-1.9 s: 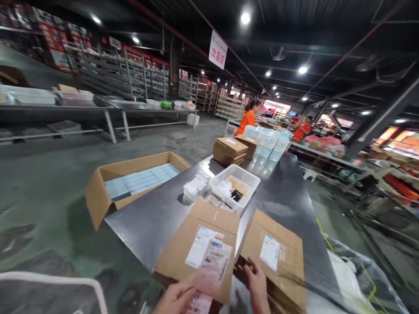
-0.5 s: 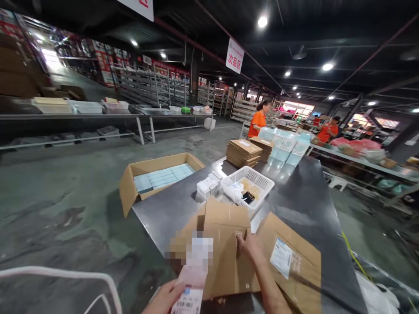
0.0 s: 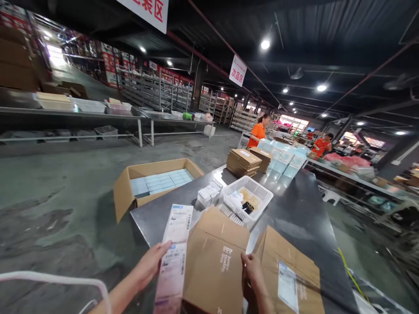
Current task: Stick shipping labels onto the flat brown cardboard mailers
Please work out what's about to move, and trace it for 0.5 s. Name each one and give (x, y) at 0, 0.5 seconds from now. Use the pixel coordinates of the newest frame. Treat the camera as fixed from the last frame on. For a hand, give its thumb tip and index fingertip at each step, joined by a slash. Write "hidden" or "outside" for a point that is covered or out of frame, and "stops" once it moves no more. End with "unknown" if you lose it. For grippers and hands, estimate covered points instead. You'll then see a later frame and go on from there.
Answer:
strip of shipping labels: (173, 259) (174, 306)
flat brown cardboard mailer: (215, 262) (212, 250)
left hand: (173, 242)/(174, 249) (167, 308)/outside
right hand: (241, 250)/(243, 263) (209, 256)/(210, 245)

